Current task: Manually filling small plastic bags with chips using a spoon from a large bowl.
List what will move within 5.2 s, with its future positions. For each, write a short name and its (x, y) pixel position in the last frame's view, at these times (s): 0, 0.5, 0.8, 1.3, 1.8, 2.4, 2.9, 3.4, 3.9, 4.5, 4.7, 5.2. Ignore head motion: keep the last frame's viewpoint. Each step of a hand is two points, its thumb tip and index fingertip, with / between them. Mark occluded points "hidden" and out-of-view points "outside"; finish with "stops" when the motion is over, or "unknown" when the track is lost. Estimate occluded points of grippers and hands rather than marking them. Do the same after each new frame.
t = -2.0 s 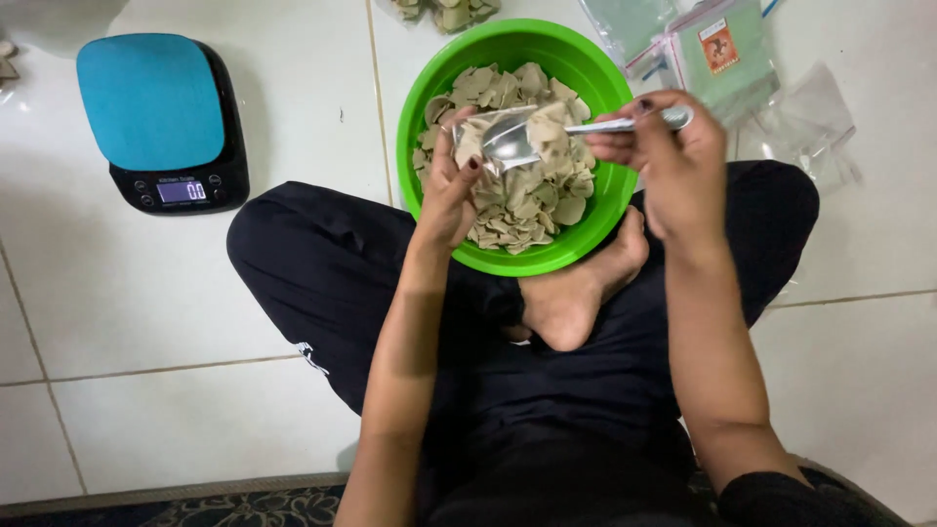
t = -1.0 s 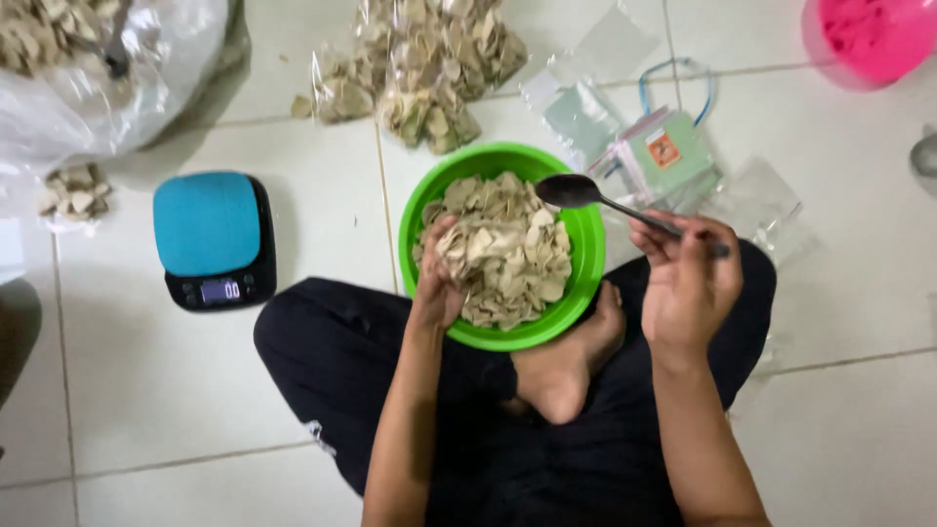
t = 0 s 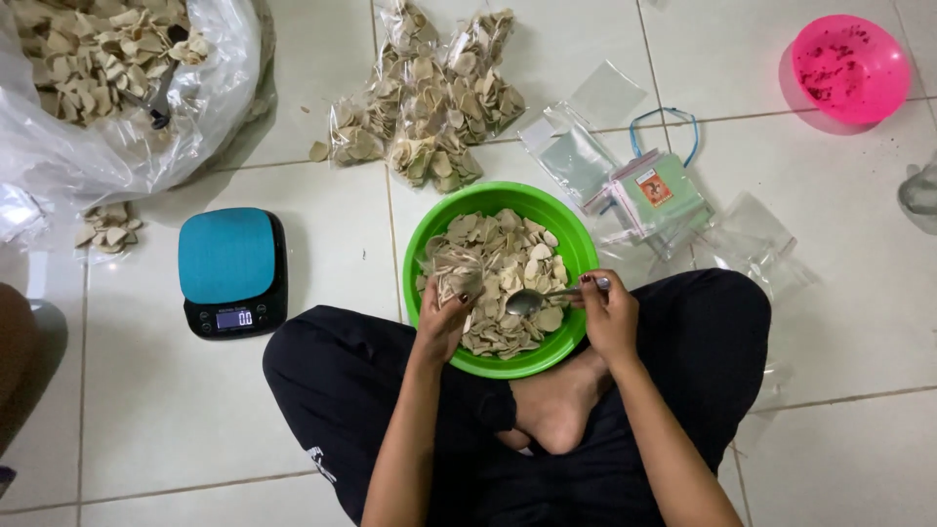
metal spoon: (558, 293) (583, 262) (566, 275) (570, 272) (573, 273) (580, 266) (582, 267) (585, 265) (584, 264) (585, 267) (584, 267) (575, 271)
small clear plastic bag of chips: (455, 274) (459, 281) (469, 282) (408, 258) (293, 246) (198, 250) (212, 240) (209, 261) (209, 261) (225, 238) (223, 242) (254, 216)
left hand: (461, 297)/(448, 262) (491, 290)/(449, 257) (490, 284)/(458, 253) (367, 272)/(384, 232) (260, 251)/(262, 246) (178, 261)/(178, 249) (218, 242)/(199, 242) (385, 272)/(376, 253) (368, 259)/(360, 248) (217, 232)/(218, 234) (207, 237)/(207, 234) (227, 232)/(235, 233)
right hand: (588, 280)/(583, 278) (621, 252)/(610, 256) (600, 264)/(595, 265) (602, 259)/(595, 264) (607, 258)/(601, 262) (618, 255)/(613, 253) (619, 255)/(613, 255) (622, 253)/(618, 252) (620, 253)/(619, 252) (619, 254)/(616, 255) (618, 252)/(614, 255) (609, 259)/(606, 262)

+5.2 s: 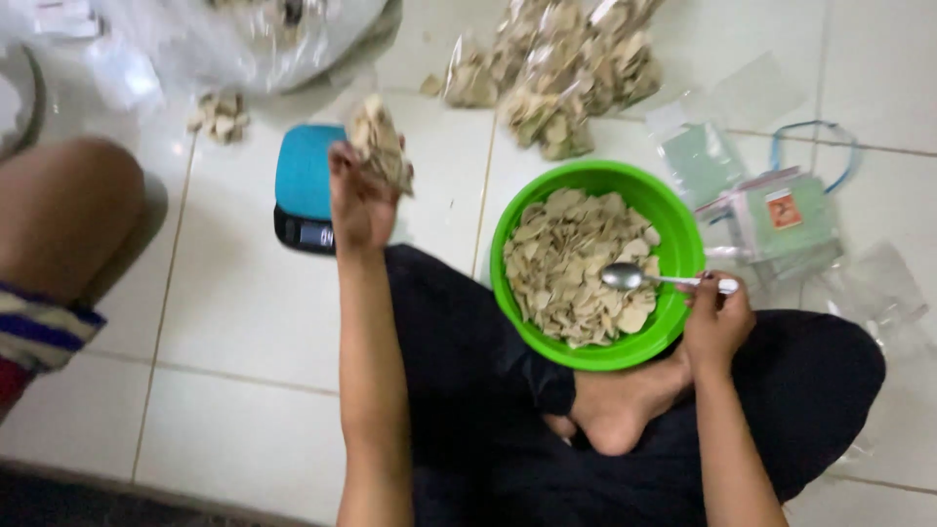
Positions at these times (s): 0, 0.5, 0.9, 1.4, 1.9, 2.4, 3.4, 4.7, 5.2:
metal spoon: (668, 280) (668, 278) (763, 242) (662, 253) (666, 259) (654, 253) (650, 257) (635, 266) (657, 260)
small clear plastic bag of chips: (379, 143) (528, 232) (552, 236) (555, 242) (553, 243) (558, 246) (556, 238) (553, 249) (550, 241)
left hand: (347, 153)/(352, 156) (511, 241)/(519, 197) (520, 236)/(523, 203) (540, 243)/(536, 211) (541, 243)/(537, 212) (537, 238)/(540, 215) (534, 241)/(535, 214) (541, 250)/(540, 227) (535, 244)/(534, 217)
right hand: (711, 277)/(706, 279) (714, 276)/(704, 278) (867, 280)/(828, 264) (723, 266)/(697, 262) (738, 268)/(713, 267) (720, 259)/(696, 260) (706, 258)/(682, 259) (698, 268)/(676, 268) (722, 262)/(701, 261)

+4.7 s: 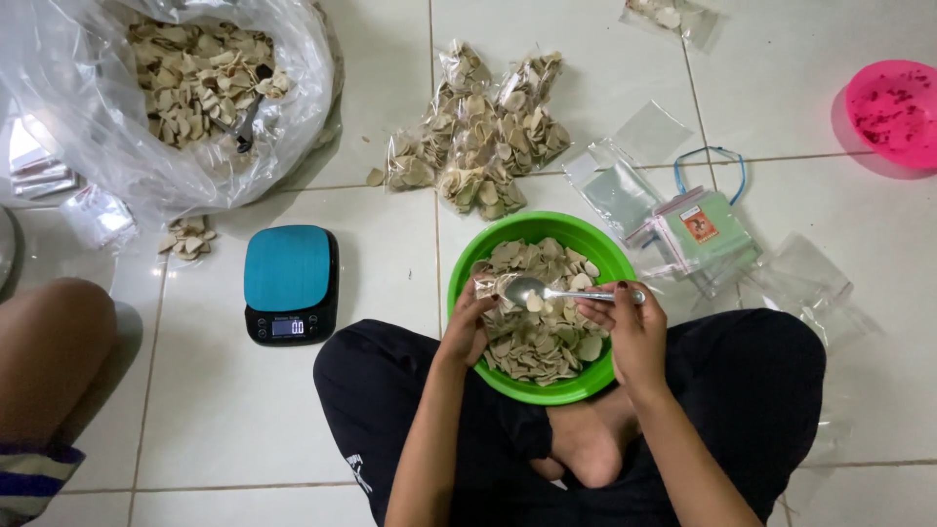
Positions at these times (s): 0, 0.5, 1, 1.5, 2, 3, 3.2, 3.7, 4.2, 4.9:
metal spoon: (572, 294) (589, 285) (582, 278) (577, 285) (586, 286) hidden hidden hidden (606, 295) (613, 293)
small clear plastic bag of chips: (501, 294) (497, 288) (500, 285) (498, 288) (501, 285) (533, 320) (538, 319) (543, 318) (351, 254) (280, 255)
left hand: (493, 298)/(488, 278) (487, 293)/(482, 269) (491, 290)/(485, 275) (493, 289)/(485, 274) (488, 284)/(483, 263) (530, 311)/(519, 278) (535, 318)/(517, 284) (533, 314)/(537, 309) (339, 252)/(341, 244) (280, 257)/(273, 260)
right hand: (625, 285)/(608, 289) (642, 276)/(626, 278) (633, 275)/(617, 279) (627, 274)/(613, 279) (638, 277)/(625, 281) (562, 320)/(550, 300) (575, 312)/(561, 297) (586, 310)/(571, 296) (648, 291)/(638, 289) (655, 290)/(643, 288)

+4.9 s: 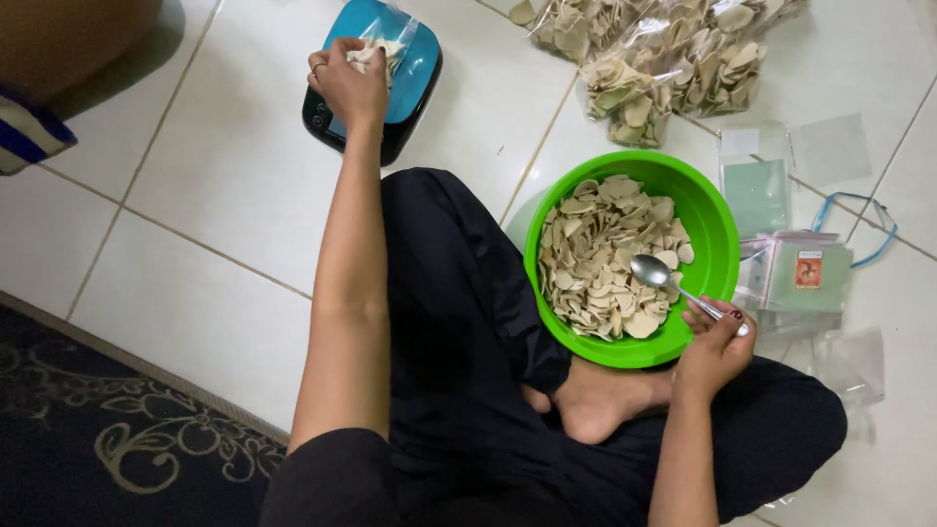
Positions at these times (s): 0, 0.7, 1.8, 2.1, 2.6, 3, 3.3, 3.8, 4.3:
metal spoon: (688, 294) (689, 294) (690, 295) (687, 295) (685, 292) (792, 325) (733, 296) (732, 289) (692, 285)
small clear plastic bag of chips: (378, 51) (377, 65) (427, 43) (516, 83) (593, 209) (610, 229) (606, 236) stops
left hand: (374, 53)/(363, 51) (533, 187)/(528, 166) (404, 46)/(399, 41) (469, 60)/(482, 49) (566, 195)/(600, 192) (603, 225)/(594, 213) (611, 235)/(602, 213) stops
right hand: (735, 316)/(722, 308) (737, 314)/(724, 307) (737, 312)/(721, 306) (734, 315)/(720, 306) (732, 311)/(713, 303) (882, 388)/(842, 362) (803, 336)/(766, 326) (787, 333)/(752, 316) (755, 308)/(733, 300)

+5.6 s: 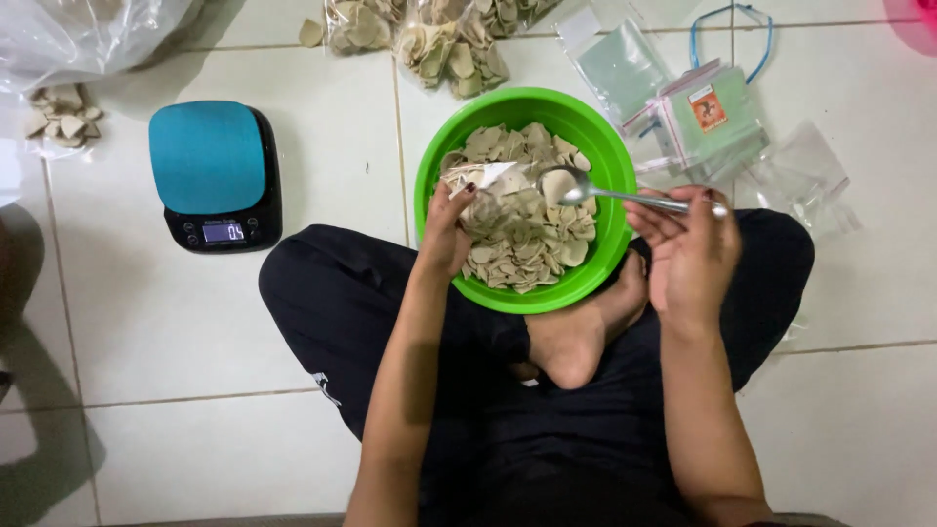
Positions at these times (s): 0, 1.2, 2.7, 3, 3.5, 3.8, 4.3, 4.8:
metal spoon: (630, 196) (564, 203) (605, 216) (613, 211) stops
small clear plastic bag of chips: (492, 198) (474, 206) (458, 187) (335, 158) (176, 158) (201, 163) (192, 168) (192, 168)
left hand: (470, 189)/(466, 164) (443, 177)/(464, 164) (427, 183)/(430, 179) (315, 155)/(280, 124) (164, 156)/(166, 155) (191, 147)/(190, 148) (342, 165)/(329, 156) (346, 171)/(332, 156)
right hand: (707, 194)/(679, 195) (632, 222)/(602, 220) (658, 214)/(637, 215) (667, 206)/(648, 210) (670, 203)/(655, 201) stops

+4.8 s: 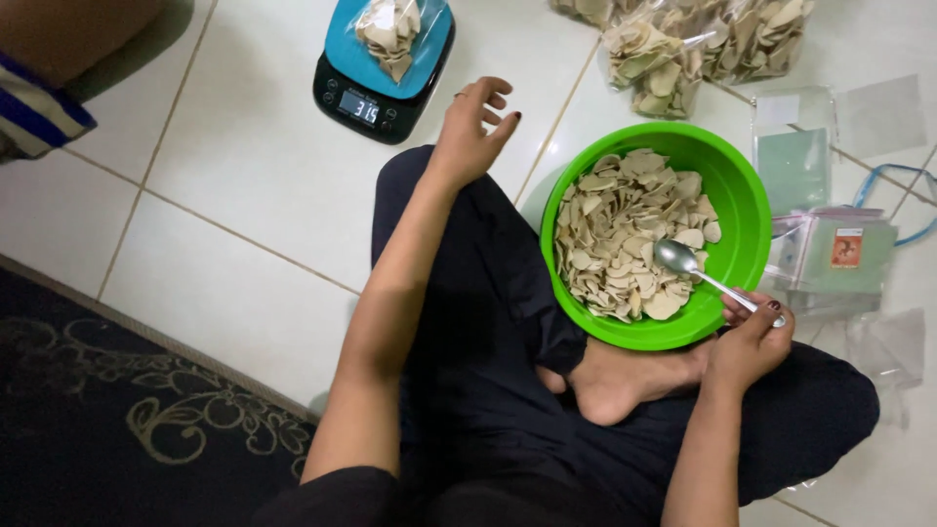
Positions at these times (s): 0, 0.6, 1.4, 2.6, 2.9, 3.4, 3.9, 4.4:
metal spoon: (717, 285) (715, 286) (711, 287) (768, 276) (776, 277) (730, 284) (807, 298) (741, 275)
small clear plastic bag of chips: (389, 32) (407, 8) (550, 62) (644, 224) (644, 224) (637, 226) (642, 210) (637, 206)
left hand: (515, 116)/(510, 95) (408, 16)/outside (487, 58)/(506, 28) (611, 225)/(624, 183) (610, 222)/(621, 182) (610, 225)/(619, 187) (599, 198)/(614, 150) (600, 181)/(628, 163)
right hand: (776, 308)/(756, 299) (770, 308)/(752, 301) (765, 312)/(748, 302) (814, 318)/(780, 306) (800, 330)/(772, 312) (802, 313)/(769, 306) (862, 337)/(830, 322) (797, 327)/(766, 310)

